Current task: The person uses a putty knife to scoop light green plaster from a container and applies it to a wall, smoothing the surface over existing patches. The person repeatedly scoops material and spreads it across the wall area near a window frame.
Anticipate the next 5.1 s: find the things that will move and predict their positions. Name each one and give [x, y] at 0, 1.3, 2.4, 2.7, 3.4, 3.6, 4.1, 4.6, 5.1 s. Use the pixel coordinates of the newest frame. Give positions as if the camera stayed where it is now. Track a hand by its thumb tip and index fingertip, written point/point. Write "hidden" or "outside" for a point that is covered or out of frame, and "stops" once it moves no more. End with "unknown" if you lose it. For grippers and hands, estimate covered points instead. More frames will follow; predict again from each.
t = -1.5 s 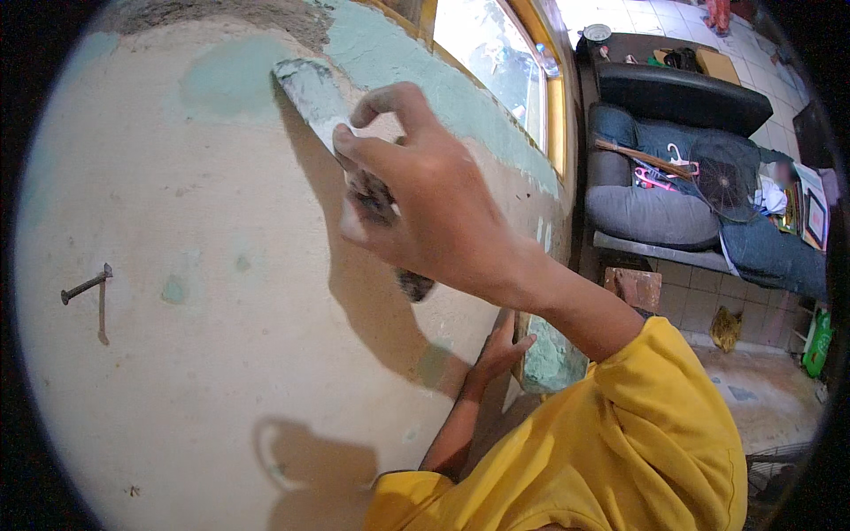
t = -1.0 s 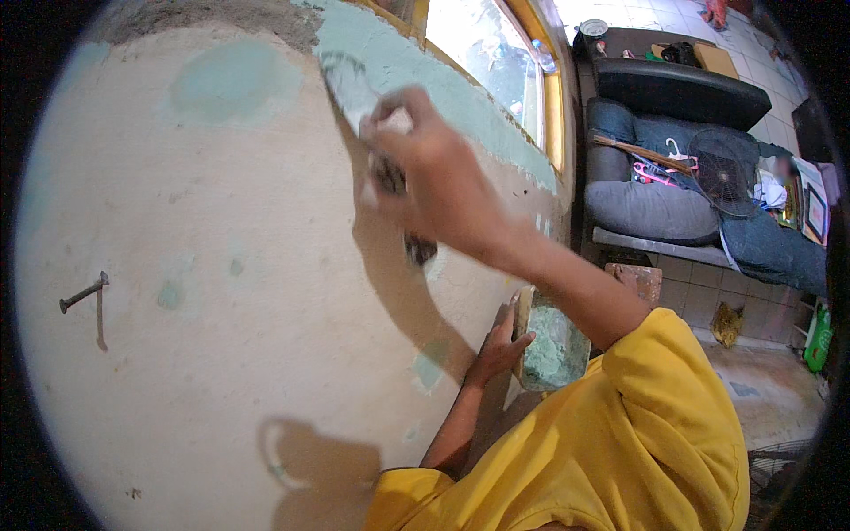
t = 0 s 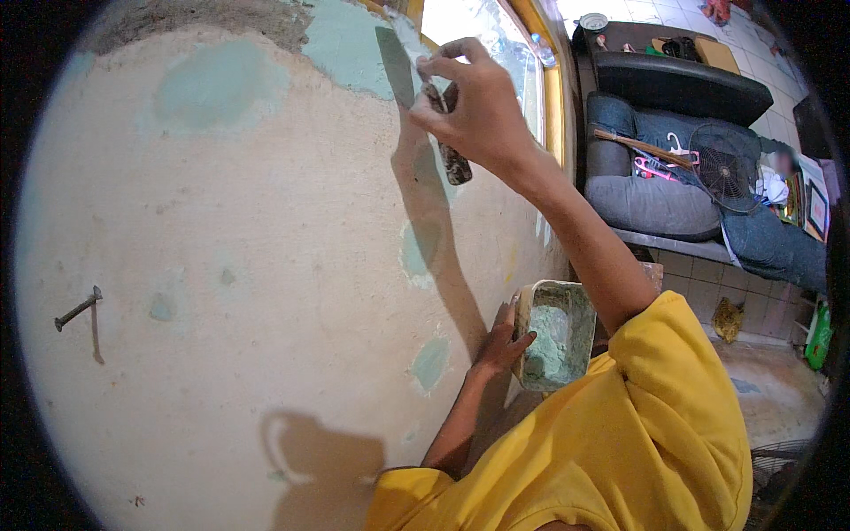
metal putty knife with dark handle: [428, 85] [408, 94] [459, 188] [437, 101] [433, 130] [461, 187] [595, 316] [637, 331] [609, 330]
left hand: [539, 334]/[514, 294] [538, 337]/[511, 296] [534, 339]/[509, 301] [534, 339]/[510, 298] [533, 338]/[507, 300] [536, 336]/[510, 299] [520, 328]/[518, 300] [525, 324]/[514, 298] [517, 311]/[521, 297]
right hand: [425, 107]/[422, 67] [407, 118]/[401, 72] [465, 220]/[459, 178] [430, 124]/[428, 81] [429, 149]/[427, 110] [464, 204]/[453, 168] [614, 340]/[603, 311] [653, 345]/[638, 323] [640, 340]/[614, 330]

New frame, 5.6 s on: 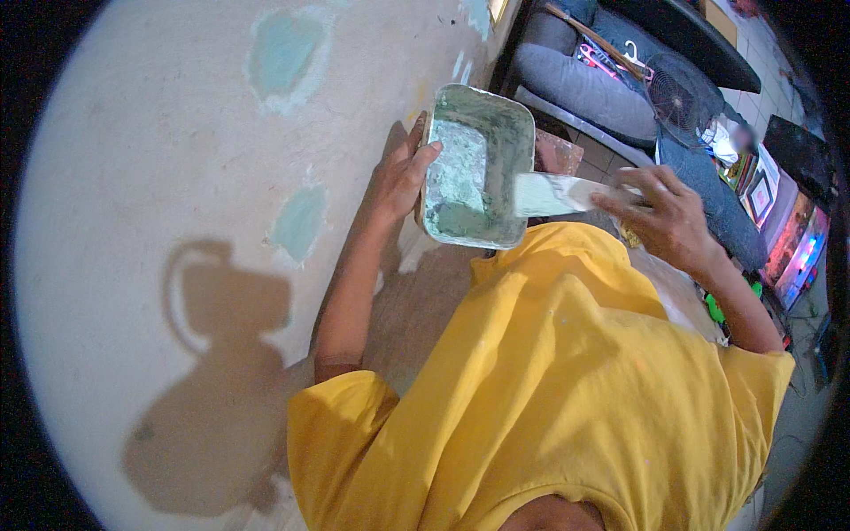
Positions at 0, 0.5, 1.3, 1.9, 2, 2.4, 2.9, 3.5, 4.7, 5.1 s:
metal putty knife with dark handle: [590, 196] [622, 215] [584, 242] [615, 157] [612, 159] [593, 200] [587, 244] [550, 174] [520, 188] [503, 187]
rectangular plastic tub of green plaster: [478, 166] [475, 165] [479, 166] [497, 176] [499, 178] [502, 176] [503, 173] [500, 186] [496, 172] [492, 173]
left hand: [434, 144]/[422, 129] [427, 143]/[430, 137] [430, 140]/[433, 123] [475, 140]/[469, 125] [479, 142]/[471, 125] [484, 134]/[474, 119] [480, 126]/[472, 128] [458, 169]/[447, 126] [443, 160]/[424, 149] [450, 160]/[424, 137]
right hand: [629, 219]/[598, 203] [650, 235]/[631, 214] [606, 250]/[603, 241] [635, 171]/[611, 142] [631, 174]/[604, 145] [609, 216]/[582, 180] [607, 259]/[587, 242] [568, 205]/[552, 160] [543, 214]/[520, 178] [530, 207]/[500, 176]

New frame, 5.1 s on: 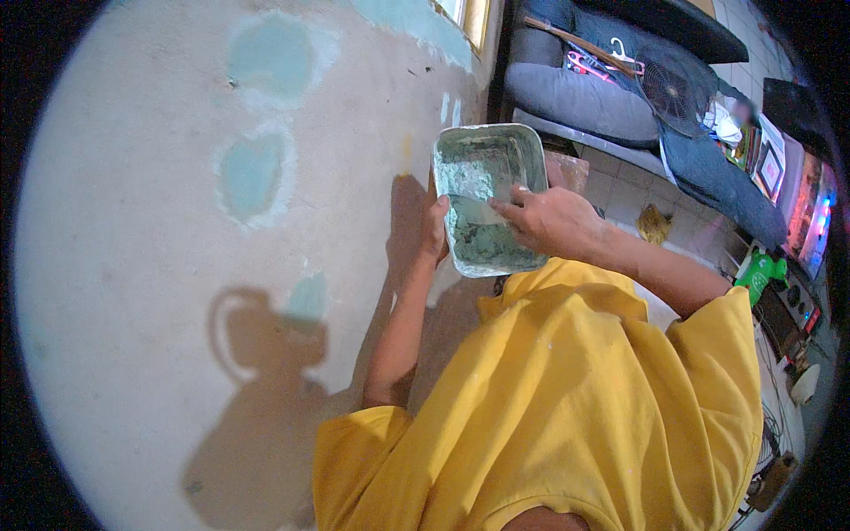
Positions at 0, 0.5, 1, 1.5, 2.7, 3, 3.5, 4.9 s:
metal putty knife with dark handle: [499, 211] [507, 225] [525, 224] [518, 192] [515, 192] [536, 169] [515, 178] [482, 174]
rectangular plastic tub of green plaster: [491, 199] [495, 196] [491, 193] [484, 192] [471, 199] [471, 192] [470, 185] [476, 189]
left hand: [454, 194]/[431, 175] [461, 193]/[435, 168] [446, 199]/[434, 186] [437, 206]/[432, 196] [421, 216]/[406, 193] [434, 195]/[431, 177] [442, 210]/[408, 161] [459, 233]/[429, 184]
right hand: [524, 225]/[496, 202] [534, 238]/[504, 214] [547, 245]/[528, 214] [536, 217]/[522, 183] [543, 205]/[516, 180] [562, 185]/[539, 163] [535, 195]/[520, 170] [505, 198]/[488, 168]

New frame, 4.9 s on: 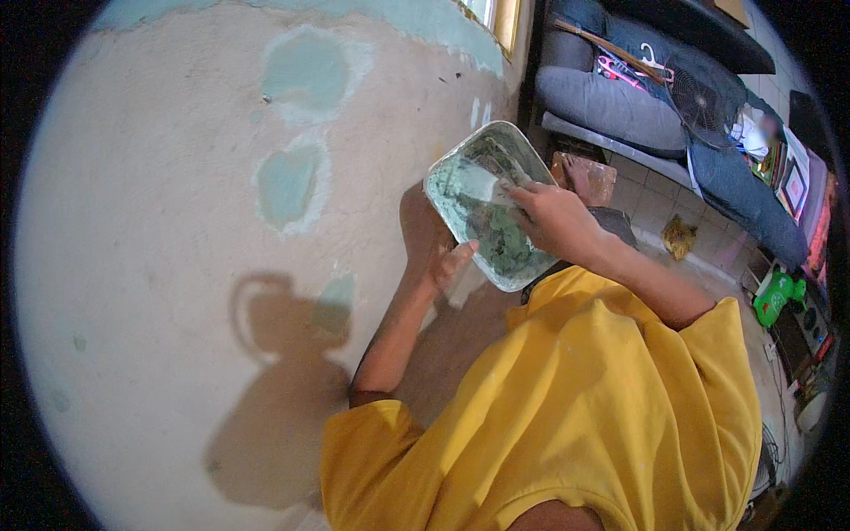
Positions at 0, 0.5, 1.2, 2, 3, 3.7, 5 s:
metal putty knife with dark handle: [502, 192] [499, 206] [509, 210] [542, 216] [571, 238] hidden hidden
rectangular plastic tub of green plaster: [497, 206] [505, 212] [511, 197] [485, 204] [484, 224] [487, 216] [482, 232]
left hand: [476, 250]/[451, 197] [489, 251]/[470, 212] [506, 236]/[475, 197] [466, 244]/[421, 195] [450, 292]/[407, 194] [456, 260]/[381, 186] [448, 266]/[397, 182]
right hand: [524, 218]/[509, 186] [512, 223]/[506, 203] [520, 227]/[513, 202] [572, 239]/[544, 209] [604, 258]/[571, 225] unknown

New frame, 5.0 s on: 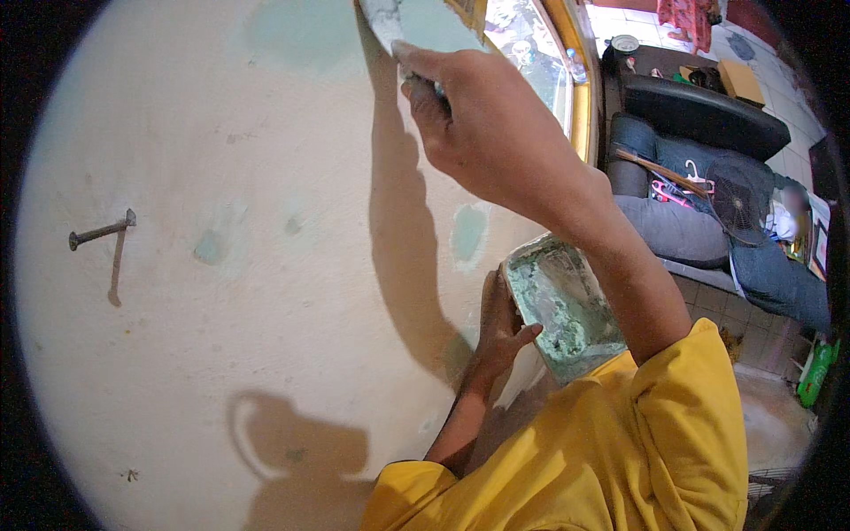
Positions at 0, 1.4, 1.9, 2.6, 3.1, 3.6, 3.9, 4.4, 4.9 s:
metal putty knife with dark handle: [401, 56] outside [458, 36] [436, 23] [389, 52] [438, 24] [442, 85] [424, 93] [438, 73]
left hand: [543, 327]/[505, 271] [543, 324]/[512, 275] [538, 328]/[507, 276] [540, 324]/[515, 273] [538, 324]/[517, 278] [543, 323]/[512, 276] [540, 322]/[515, 273] [542, 322]/[524, 280] [543, 323]/[517, 275]
right hand: [421, 92]/[406, 63] [497, 0]/[496, 13] [493, 70]/[489, 68] [474, 61]/[481, 67] [412, 114]/[414, 88] [456, 62]/[449, 50] [482, 147]/[476, 120] [448, 161]/[437, 98] [458, 135]/[453, 71]

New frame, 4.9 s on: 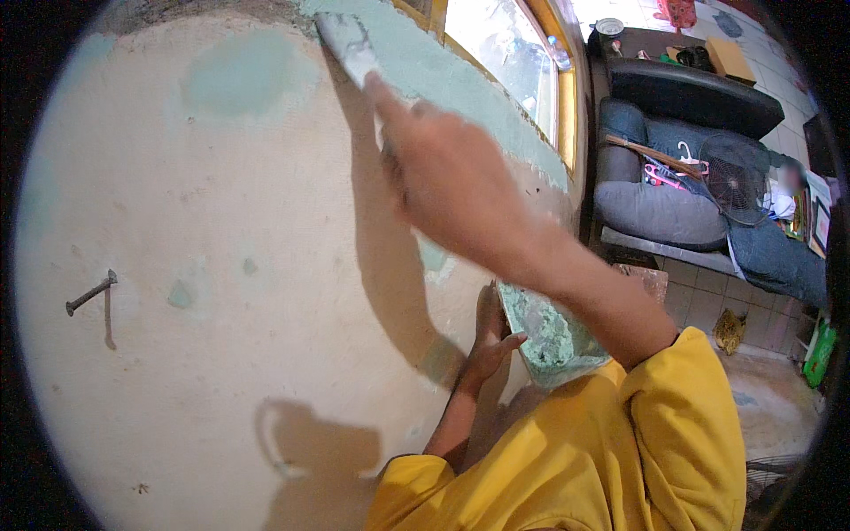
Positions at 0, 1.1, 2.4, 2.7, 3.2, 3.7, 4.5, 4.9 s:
metal putty knife with dark handle: [372, 85] [381, 29] [377, 63] [302, 76] [344, 64] [365, 57] [362, 123] [404, 52]
right hand: [403, 152]/[389, 80] [418, 113]/[410, 52] [375, 127]/[399, 46] [319, 158]/[327, 81] [355, 137]/[357, 71] [375, 101]/[372, 57] [390, 191]/[370, 135] [408, 89]/[399, 57]

